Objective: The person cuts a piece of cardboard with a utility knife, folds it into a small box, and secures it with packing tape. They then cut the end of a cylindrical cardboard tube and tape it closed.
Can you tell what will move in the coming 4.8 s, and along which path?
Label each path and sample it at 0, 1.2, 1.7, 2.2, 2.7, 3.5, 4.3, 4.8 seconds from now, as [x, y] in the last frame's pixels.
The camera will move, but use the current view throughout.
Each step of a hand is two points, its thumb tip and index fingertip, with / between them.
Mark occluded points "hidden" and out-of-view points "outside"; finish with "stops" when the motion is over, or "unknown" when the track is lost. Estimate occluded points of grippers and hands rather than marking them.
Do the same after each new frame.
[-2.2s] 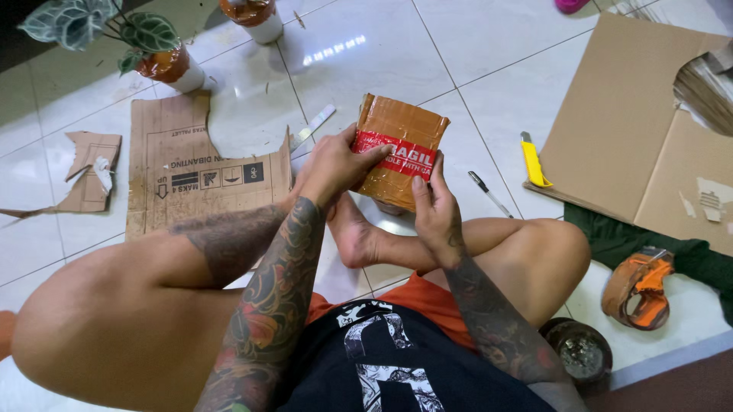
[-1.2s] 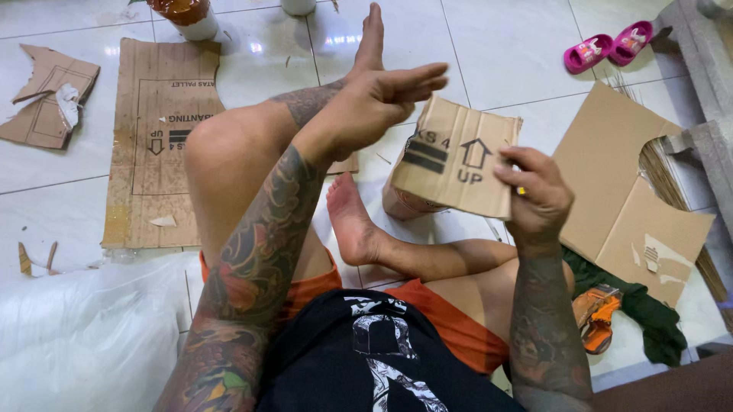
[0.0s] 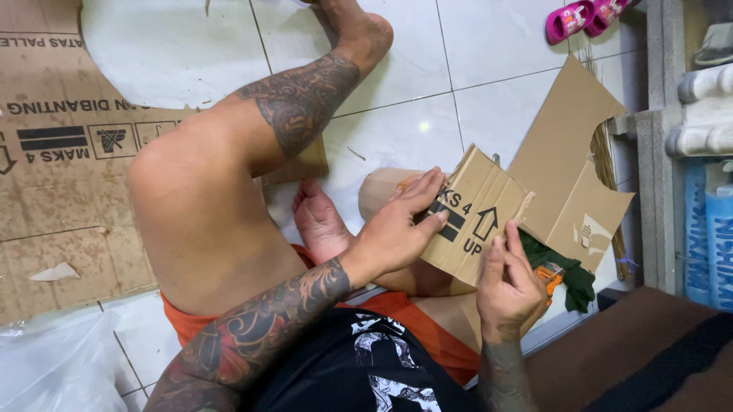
square cardboard piece with UP arrow and fragile label: [476, 215] [527, 227] [526, 231] [498, 226] [483, 215] [515, 230] stops
orange tape dispenser: [547, 278] [547, 278] [547, 278] [547, 278] [547, 278] [566, 257] [563, 328] [534, 378]
left hand: [442, 219]/[440, 176] [433, 197]/[425, 172] [433, 191]/[428, 171] [458, 222]/[445, 184] [459, 213]/[456, 175] [307, 55]/[274, 38] [519, 320]/[516, 265] [497, 316]/[493, 316]
right hand: [499, 252]/[501, 243] [497, 247]/[507, 210] [489, 248]/[496, 214] [492, 267]/[492, 233] [498, 266]/[497, 237] [539, 255]/[561, 272] [575, 369]/[576, 332] outside/[563, 371]

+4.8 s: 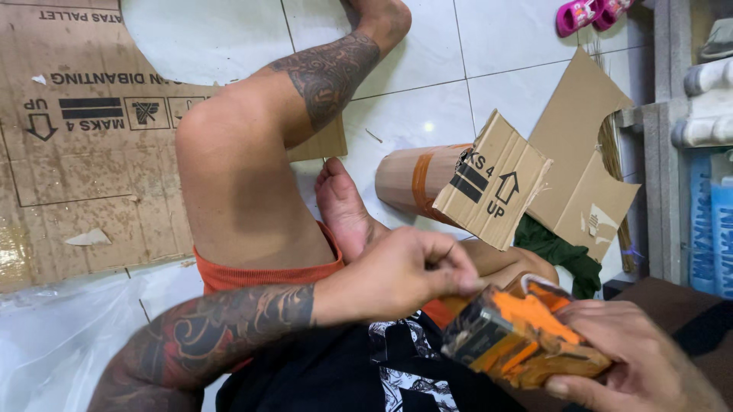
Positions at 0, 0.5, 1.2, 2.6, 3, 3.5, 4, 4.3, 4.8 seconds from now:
orange tape dispenser: [525, 334] [697, 250] [547, 227] [526, 274] [537, 281] [526, 271] [497, 257] [491, 248] [544, 280]
left hand: [479, 270]/[475, 271] [480, 15]/[447, 34] [370, 30]/[356, 45] [414, 163]/[401, 155] [423, 186]/[408, 180] [414, 182]/[396, 175] [393, 176]/[360, 170] [392, 169]/[353, 139] [407, 131]/[402, 94]
right hand: [556, 376]/[556, 322] [678, 302]/[667, 282] [575, 244]/[571, 250] [543, 278]/[547, 290] [541, 284]/[544, 293] [536, 276]/[540, 287] [510, 259]/[512, 264] [508, 255]/[509, 263] [548, 278]/[549, 284]

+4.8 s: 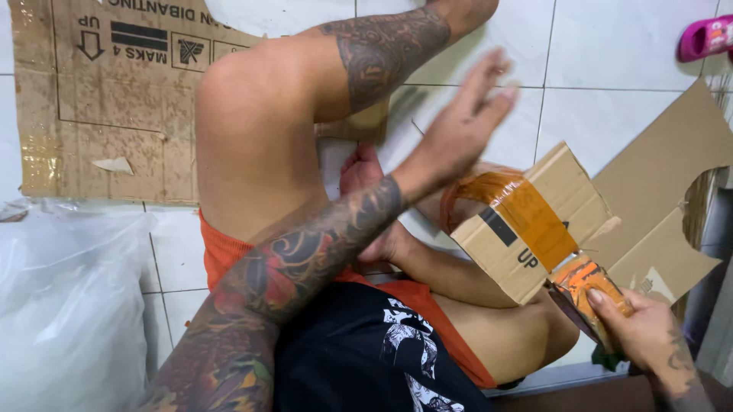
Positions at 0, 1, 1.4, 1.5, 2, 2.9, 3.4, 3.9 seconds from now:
orange tape dispenser: [590, 298] [567, 226] [534, 178] [532, 177] [539, 191] [567, 135] [581, 109] [580, 140]
left hand: [493, 110]/[493, 68] [613, 196]/[655, 120] [559, 188]/[585, 70] [567, 182]/[599, 56] [561, 175]/[599, 42] [600, 149]/[628, 36] [545, 142]/[636, 63] [491, 16]/outside
right hand: [598, 297]/[596, 303] [583, 227]/[591, 235] [607, 208]/[606, 210] [612, 206]/[611, 209] [620, 216]/[610, 223] [602, 148]/[607, 144] [558, 127]/[574, 122] [583, 144]/[622, 147]

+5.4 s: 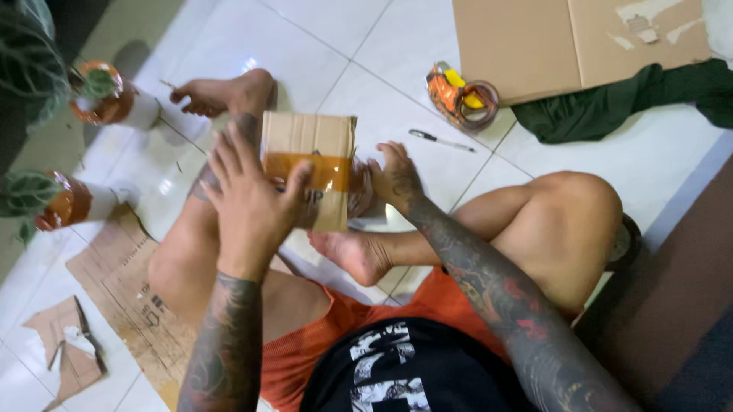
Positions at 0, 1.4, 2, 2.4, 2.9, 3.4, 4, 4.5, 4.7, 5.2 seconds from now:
square cardboard piece with UP arrow and fragile label: [307, 169] [261, 191] [294, 129] [326, 165] [320, 189] [339, 212] [322, 222] [317, 197] [323, 201] [334, 201]
taped cardboard tube: [362, 189] [324, 207] [321, 255] [310, 283] [310, 302] [313, 328] [313, 340] [319, 313] [324, 317] [334, 318]
yellow utility knife: [455, 79] [455, 79] [455, 79] [455, 79] [455, 79] [410, 195] [383, 241] [369, 235] [372, 225] [343, 223]
left hand: [290, 164]/[224, 130] [239, 169]/[224, 156] [230, 161]/[243, 154] [285, 176]/[297, 178] [296, 192]/[302, 199] [331, 206]/[328, 215] [326, 228]/[323, 218] [305, 190]/[307, 194] [309, 197]/[307, 205] [341, 234]/[320, 203]
right hand: [372, 149]/[383, 128] [365, 214]/[360, 161] [349, 263]/[350, 217] [356, 295]/[350, 250] [438, 116]/[453, 99] [424, 223]/[426, 204] [399, 256]/[413, 248] [384, 247]/[392, 228] [383, 240]/[391, 217] [374, 254]/[361, 224]

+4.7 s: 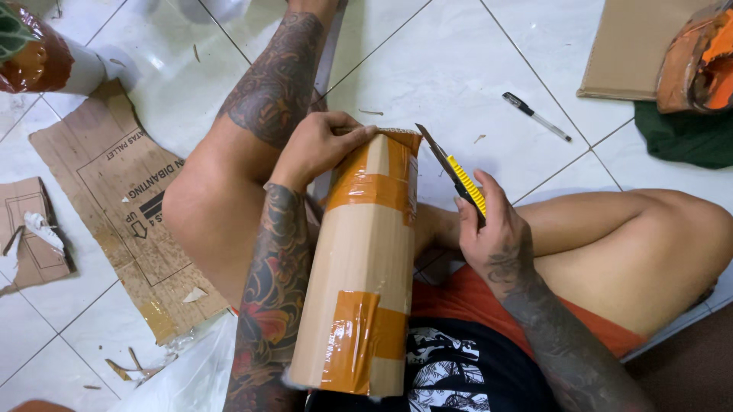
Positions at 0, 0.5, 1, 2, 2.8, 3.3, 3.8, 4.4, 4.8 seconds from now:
square cardboard piece with UP arrow and fragile label: [392, 136] [406, 143] [390, 142] [370, 150] [372, 157] [367, 151] [371, 146] [372, 136] [369, 132]
taped cardboard tube: [359, 265] [372, 268] [371, 267] [373, 284] [378, 294] [372, 285] [369, 275] [356, 247] [362, 244]
yellow utility knife: [458, 180] [424, 183] [428, 175] [437, 158] [474, 170] [478, 163] [458, 172] [433, 175] [434, 179]
left hand: [365, 126]/[355, 134] [397, 179]/[372, 135] [395, 178]/[358, 140] [388, 183]/[342, 140] [382, 182]/[344, 150] [381, 180]/[343, 151] [387, 174]/[348, 146] [382, 172]/[348, 135] [381, 170]/[352, 132]
right hand: [453, 197]/[470, 171] [439, 211]/[434, 173] [426, 196]/[421, 164] [408, 191]/[393, 164] [405, 185]/[395, 160] [425, 188]/[420, 166] [413, 188]/[399, 157] [426, 182]/[417, 155] [429, 179]/[422, 153]

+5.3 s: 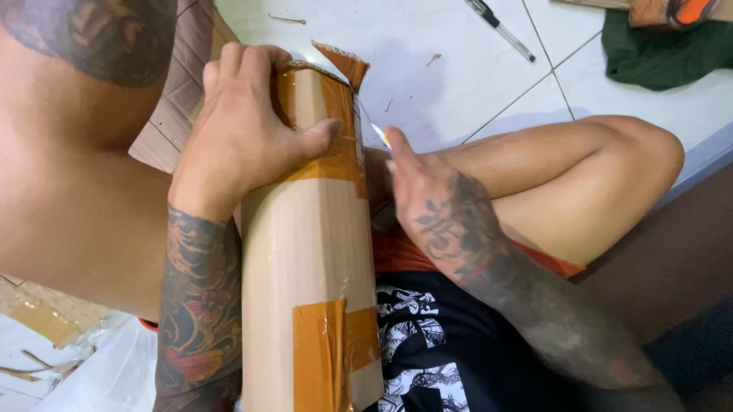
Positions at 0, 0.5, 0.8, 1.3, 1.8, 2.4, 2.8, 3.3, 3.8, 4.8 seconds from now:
square cardboard piece with UP arrow and fragile label: [312, 66] [302, 69] [301, 74] [280, 74] [331, 52] [324, 79] [355, 76] [351, 73] [344, 77] [327, 81]
taped cardboard tube: [309, 238] [299, 245] [300, 252] [293, 262] [305, 235] [306, 253] [351, 248] [358, 240] [350, 235] [332, 230]
yellow utility knife: [380, 134] [369, 123] [394, 98] [425, 167] [403, 144] [418, 135] [371, 111] [362, 99] [349, 97] [335, 98]
small taped cardboard offcut: [346, 63] [339, 61] [378, 146] [378, 146] [378, 146] [378, 146] hidden hidden hidden hidden
left hand: [322, 131]/[272, 61] [317, 128]/[270, 59] [324, 132]/[267, 54] [309, 131]/[250, 56] [323, 128]/[302, 54] [342, 133]/[289, 65] [351, 157]/[299, 72] [354, 156]/[291, 76] [351, 153]/[296, 74] [343, 155]/[285, 72]
right hand: [380, 165]/[380, 122] [384, 166]/[383, 124] [402, 138]/[412, 88] [427, 148]/[414, 127] [419, 134]/[403, 112] [406, 150]/[418, 112] [391, 148]/[387, 105] [393, 135]/[382, 94] [378, 123]/[373, 91] [348, 119]/[348, 87]

